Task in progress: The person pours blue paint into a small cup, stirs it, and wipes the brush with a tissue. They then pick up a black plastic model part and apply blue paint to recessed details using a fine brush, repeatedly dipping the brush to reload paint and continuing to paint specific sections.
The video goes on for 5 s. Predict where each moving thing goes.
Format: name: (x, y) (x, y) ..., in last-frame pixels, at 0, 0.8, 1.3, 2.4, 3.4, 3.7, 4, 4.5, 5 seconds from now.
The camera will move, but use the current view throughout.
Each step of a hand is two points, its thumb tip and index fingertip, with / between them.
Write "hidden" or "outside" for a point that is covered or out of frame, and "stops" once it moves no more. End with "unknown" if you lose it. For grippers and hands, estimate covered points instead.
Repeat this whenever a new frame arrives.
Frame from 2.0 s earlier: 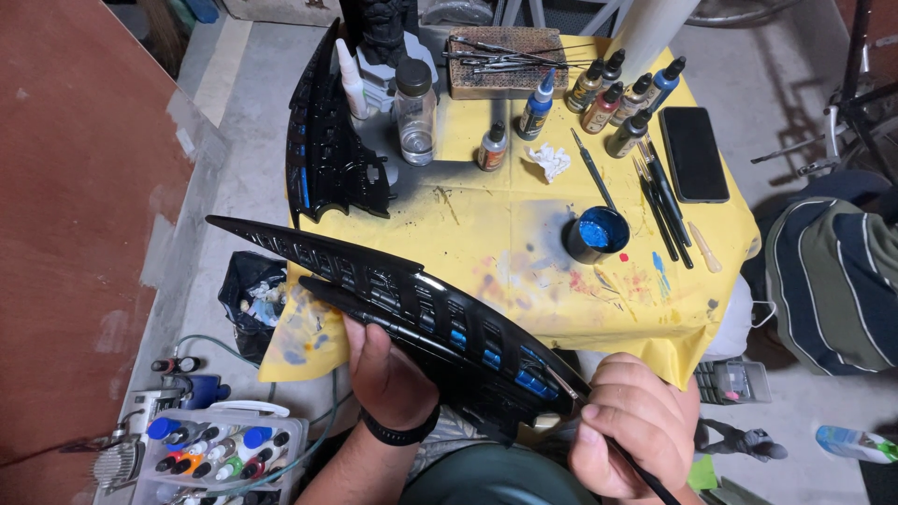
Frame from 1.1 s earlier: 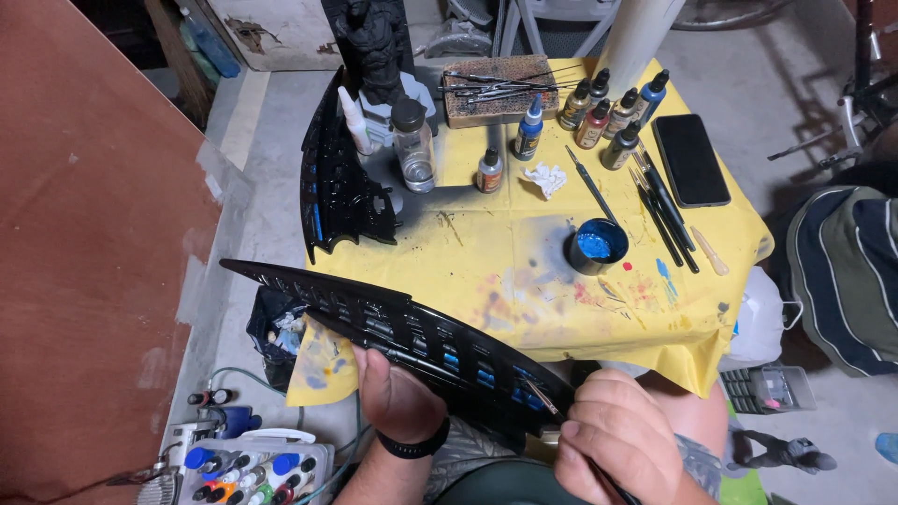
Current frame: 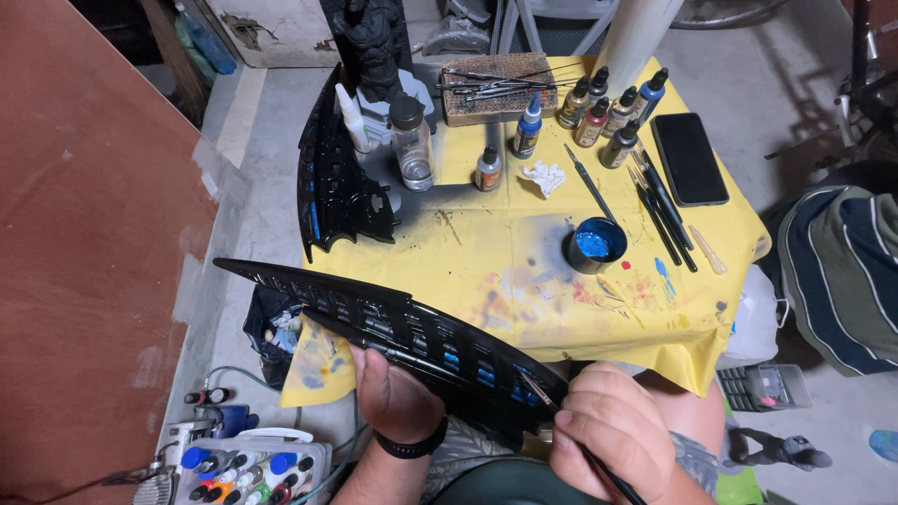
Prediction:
fine black-handled paintbrush: (585, 447) (585, 447) (585, 446) (590, 448) (591, 443) (593, 443) (594, 443) (596, 444) (608, 445)
left hand: (377, 358)/(332, 305) (377, 358)/(335, 300) (375, 360)/(334, 300) (377, 358)/(340, 297) (375, 355)/(341, 290) (378, 355)/(338, 293) (377, 355)/(333, 294) (378, 355)/(337, 297) (379, 347)/(348, 290)
right hand: (554, 432)/(562, 417) (555, 433)/(565, 415) (554, 429)/(562, 414) (561, 435)/(572, 418) (562, 429)/(571, 414) (565, 432)/(574, 414) (565, 433)/(575, 415) (569, 436)/(578, 418) (583, 440)/(592, 419)

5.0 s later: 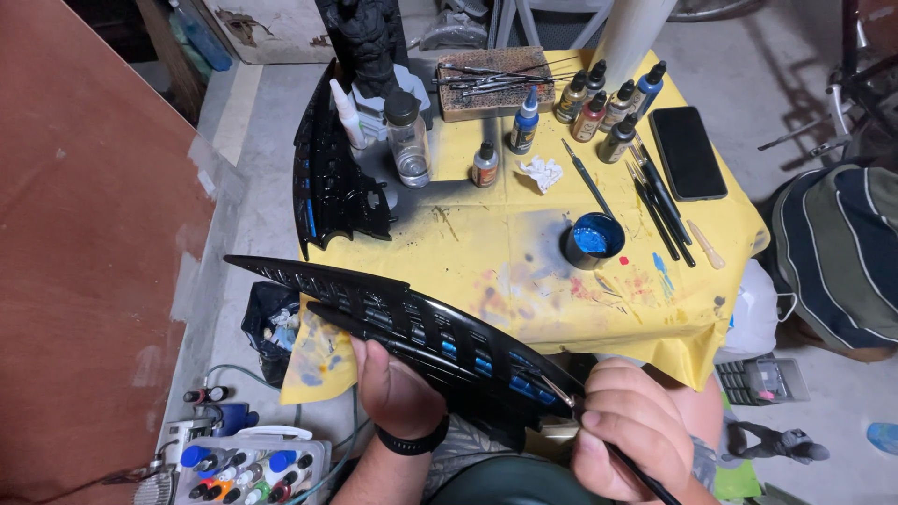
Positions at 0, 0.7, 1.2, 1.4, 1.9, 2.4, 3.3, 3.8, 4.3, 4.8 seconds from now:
black wing-shaped plastic model part: (425, 349) (422, 349) (421, 349) (421, 348) (422, 349) (422, 349) (423, 348) (415, 331) (424, 309) (434, 308)
fine black-handled paintbrush: (606, 443) (590, 445) (594, 446) (591, 443) (593, 442) (596, 444) (601, 447) (711, 273) (641, 225) (666, 224)
left hand: (375, 346)/(344, 289) (374, 350)/(336, 301) (376, 347)/(338, 293) (376, 346)/(336, 290) (376, 349)/(339, 292) (374, 351)/(340, 295) (376, 350)/(340, 291) (361, 328)/(332, 292) (379, 304)/(343, 264) (379, 300)/(355, 266)
right hand: (581, 438)/(590, 417) (559, 431)/(572, 413) (564, 431)/(577, 413) (563, 428)/(574, 413) (564, 425)/(573, 410) (569, 428)/(579, 413) (576, 434)/(583, 418) (703, 268)/(702, 263) (622, 235)/(626, 232) (635, 232)/(635, 230)

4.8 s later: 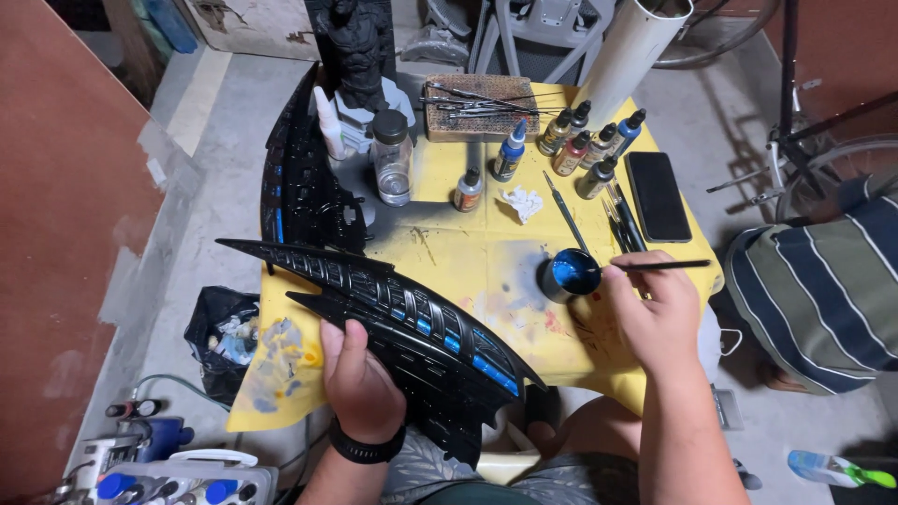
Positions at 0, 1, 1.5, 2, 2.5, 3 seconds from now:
black wing-shaped plastic model part: (410, 337) (428, 377) (474, 390) (539, 469) (531, 440) (531, 423)
fine black-handled paintbrush: (643, 267) (596, 407) (675, 391) (671, 323) (638, 263) (636, 258)
left hand: (353, 326)/(327, 286) (327, 363)/(319, 325) (387, 411)/(397, 407) (441, 495)/(476, 401) (461, 441)/(549, 418) (452, 402)/(549, 409)
right hand: (613, 271)/(612, 269) (552, 391)/(565, 377) (620, 361)/(642, 362) (584, 319)/(593, 302) (551, 275)/(559, 260) (562, 256)/(572, 235)

